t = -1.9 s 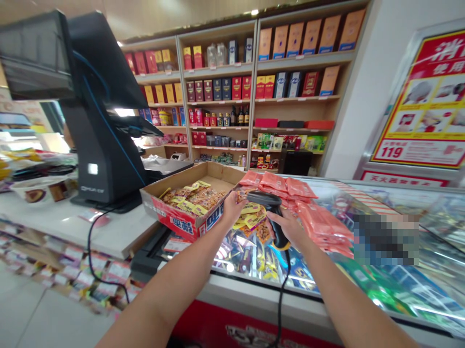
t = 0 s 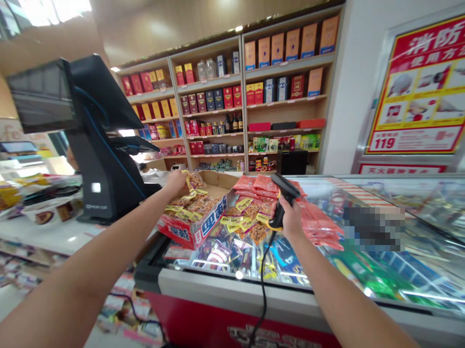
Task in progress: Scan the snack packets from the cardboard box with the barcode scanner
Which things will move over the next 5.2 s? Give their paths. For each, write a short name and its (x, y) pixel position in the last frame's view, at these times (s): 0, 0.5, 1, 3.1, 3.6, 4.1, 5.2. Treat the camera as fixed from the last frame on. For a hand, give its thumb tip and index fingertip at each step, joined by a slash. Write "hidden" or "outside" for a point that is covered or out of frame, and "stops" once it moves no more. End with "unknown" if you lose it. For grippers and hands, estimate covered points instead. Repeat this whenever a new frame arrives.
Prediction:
black barcode scanner: (282, 197) (281, 198) (263, 213) (289, 194) (287, 195) (286, 195) (264, 213)
open red cardboard box: (196, 206) (196, 206) (196, 206) hidden (180, 211) stops
right hand: (278, 195)/(280, 202) (276, 196)/(278, 203) (256, 210)/(261, 214) (285, 194)/(286, 201) (283, 194)/(285, 202) (281, 195)/(283, 201) (258, 211)/(262, 215)

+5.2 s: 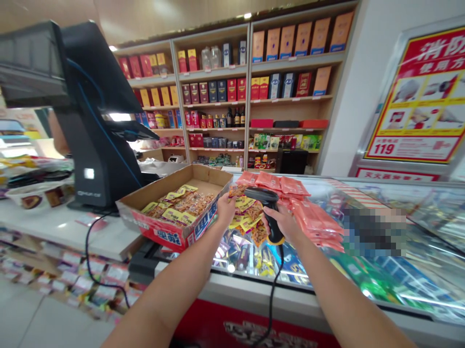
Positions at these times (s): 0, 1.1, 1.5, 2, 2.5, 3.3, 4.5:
black barcode scanner: (268, 210) (293, 194) (291, 194) (288, 195) (287, 195) (280, 197) (263, 214)
yellow snack packet: hidden hidden hidden hidden (199, 176) hidden (228, 197)
left hand: (236, 196)/(238, 194) (222, 183)/(218, 182) (177, 184)/(175, 180) (189, 186)/(184, 188) (204, 167)/(205, 166) unknown
right hand: (262, 207)/(265, 212) (289, 191)/(289, 200) (287, 193)/(286, 200) (284, 193)/(284, 201) (283, 193)/(283, 199) (276, 196)/(277, 201) (259, 218)/(262, 222)

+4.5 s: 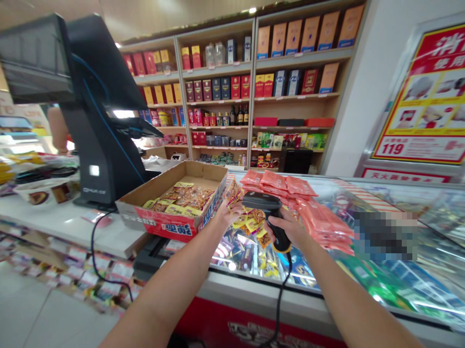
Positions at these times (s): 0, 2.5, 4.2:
black barcode scanner: (270, 215) (294, 196) (281, 202)
yellow snack packet: hidden (185, 174) (249, 198)
left hand: (237, 196)/(233, 199) (189, 172)/(186, 173) (242, 196)/(241, 191)
right hand: (267, 218)/(269, 222) (291, 195)/(290, 202) (276, 200)/(277, 208)

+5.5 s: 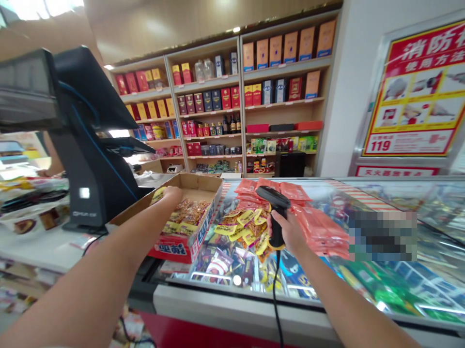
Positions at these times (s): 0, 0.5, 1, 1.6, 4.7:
black barcode scanner: (276, 211) (276, 211) (276, 211) (267, 223) (275, 211)
yellow snack packet: (160, 195) (224, 192) (232, 204) (229, 213) hidden
left hand: (178, 199)/(179, 199) (219, 180)/(215, 185) (234, 203)/(231, 203) (243, 213)/(235, 218) (224, 185)/(220, 182)
right hand: (270, 210)/(271, 220) (271, 210)/(272, 218) (271, 211)/(272, 217) (264, 222)/(265, 227) (268, 211)/(270, 218)

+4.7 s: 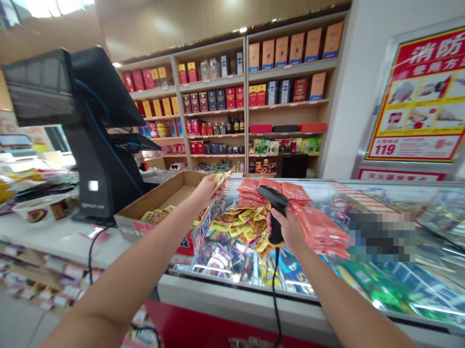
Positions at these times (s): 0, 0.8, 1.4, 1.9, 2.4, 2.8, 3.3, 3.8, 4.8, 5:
black barcode scanner: (275, 209) (261, 222) (263, 219) (275, 209) (276, 209) (276, 209) (276, 209) (280, 206) (267, 217) (266, 217)
yellow snack packet: (222, 180) (231, 200) (230, 198) (245, 208) hidden hidden hidden hidden hidden hidden
yellow snack packet: hidden hidden hidden hidden hidden hidden (201, 192) (240, 189) (235, 200) (235, 201)
left hand: (227, 182)/(224, 179) (237, 199)/(235, 204) (235, 198)/(231, 202) (245, 209)/(238, 203) (211, 196)/(210, 190) (197, 220)/(197, 207) (202, 197)/(197, 190) (237, 191)/(231, 189) (240, 203)/(236, 209) (239, 203)/(238, 209)
right hand: (269, 208)/(271, 215) (256, 229)/(258, 229) (258, 223)/(261, 225) (269, 209)/(270, 218) (269, 208)/(271, 218) (269, 209)/(271, 219) (268, 208)/(270, 216) (273, 205)/(275, 212) (260, 219)/(264, 222) (260, 219)/(264, 222)

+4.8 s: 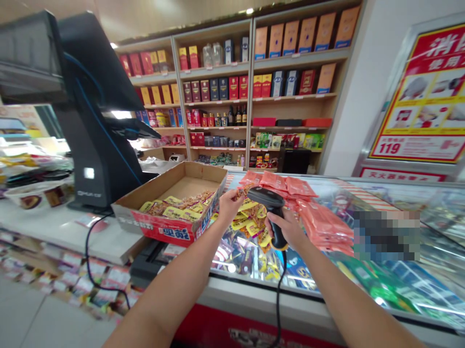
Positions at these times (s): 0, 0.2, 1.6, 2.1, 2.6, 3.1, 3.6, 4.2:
black barcode scanner: (272, 212) (272, 211) (290, 200) (288, 200) (288, 199) (271, 213) (272, 213) (282, 203)
yellow snack packet: (239, 193) (239, 194) (245, 260) stops
yellow snack packet: hidden hidden hidden (211, 176) (240, 174) (228, 199) (232, 201) (238, 193)
left hand: (243, 196)/(238, 203) (242, 197)/(241, 202) (217, 195)/(210, 193) (212, 179)/(206, 175) (237, 172)/(235, 178) (243, 201)/(235, 206) (245, 202)/(237, 208) (244, 194)/(238, 199)
right hand: (265, 213)/(269, 216) (265, 213)/(269, 217) (284, 198)/(284, 205) (283, 198)/(282, 205) (283, 198)/(283, 204) (267, 213)/(268, 219) (269, 215)/(269, 222) (279, 201)/(279, 209)

